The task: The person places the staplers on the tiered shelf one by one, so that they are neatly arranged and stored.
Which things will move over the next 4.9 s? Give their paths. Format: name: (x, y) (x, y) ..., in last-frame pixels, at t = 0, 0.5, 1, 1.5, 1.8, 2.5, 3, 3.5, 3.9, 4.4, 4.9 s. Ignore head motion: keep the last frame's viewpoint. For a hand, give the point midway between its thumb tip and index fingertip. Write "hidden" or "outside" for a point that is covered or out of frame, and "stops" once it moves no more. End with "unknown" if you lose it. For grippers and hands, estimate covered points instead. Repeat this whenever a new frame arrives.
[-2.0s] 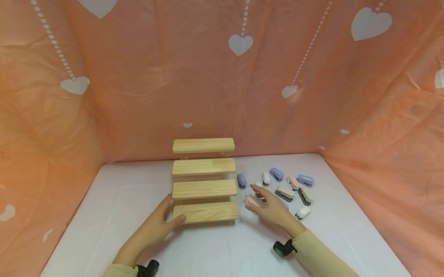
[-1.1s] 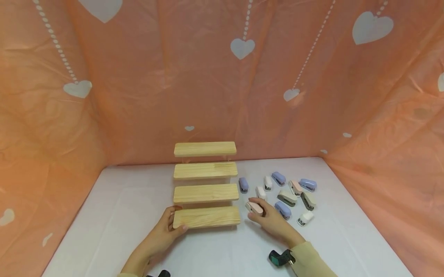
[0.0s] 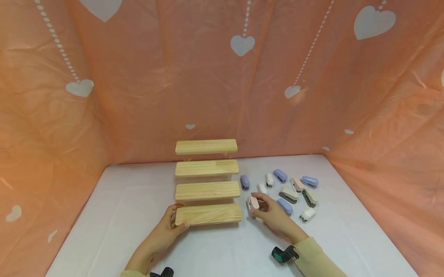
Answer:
pink mini stapler: (253, 204) (252, 180) (234, 155) (198, 141) (185, 140) (183, 143) stops
right hand: (248, 202) (246, 180) (229, 154) (192, 141) (179, 137) (182, 142) (224, 146) (241, 167) (239, 178) (238, 181) (242, 172)

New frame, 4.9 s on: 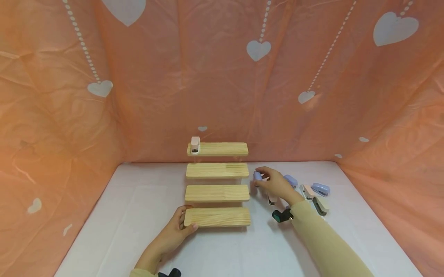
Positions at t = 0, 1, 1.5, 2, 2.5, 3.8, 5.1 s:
purple mini stapler: (257, 178) (243, 144) (222, 142) (220, 143) stops
right hand: (252, 176) (237, 142) (216, 139) (212, 140) (214, 140) (261, 181) (265, 195)

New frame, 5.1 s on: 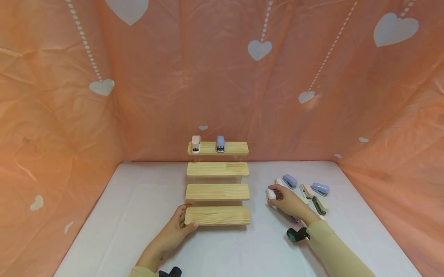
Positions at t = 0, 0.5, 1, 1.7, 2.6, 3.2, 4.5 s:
white mini stapler: (271, 195) (270, 195) (269, 182) (261, 149) (242, 143) stops
right hand: (265, 194) (265, 194) (264, 182) (255, 148) (236, 141) (239, 143) (286, 202)

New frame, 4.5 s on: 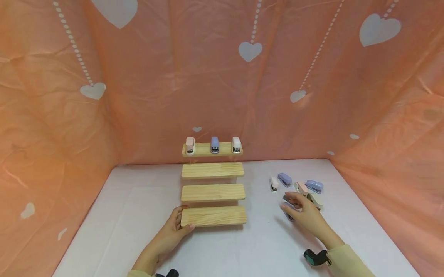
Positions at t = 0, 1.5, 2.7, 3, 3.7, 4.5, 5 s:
purple mini stapler: (289, 215) (282, 211) (222, 175) (204, 169) (190, 168) stops
right hand: (280, 200) (276, 210) (217, 174) (199, 169) (183, 167) (193, 172) (229, 174)

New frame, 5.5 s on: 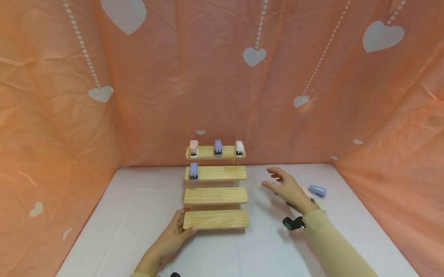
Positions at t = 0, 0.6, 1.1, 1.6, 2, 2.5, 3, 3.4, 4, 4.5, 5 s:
white mini stapler: (277, 187) (277, 187) (277, 187) (273, 189) (269, 182) (261, 174) (243, 172) (225, 171) (218, 169) stops
right hand: (261, 177) (269, 184) (271, 186) (267, 187) (263, 181) (254, 174) (237, 173) (220, 171) (212, 168) (212, 169) (233, 172)

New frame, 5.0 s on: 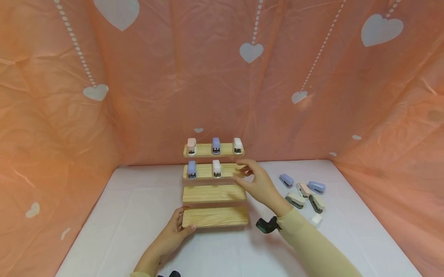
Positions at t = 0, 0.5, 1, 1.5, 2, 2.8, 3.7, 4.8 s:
pale green mini stapler: (296, 200) (296, 200) (296, 200) (296, 200) (294, 200) (290, 200) (253, 171) (238, 167)
right hand: (231, 170) (259, 182) (280, 190) (286, 195) (286, 198) (284, 200) (248, 171) (231, 166)

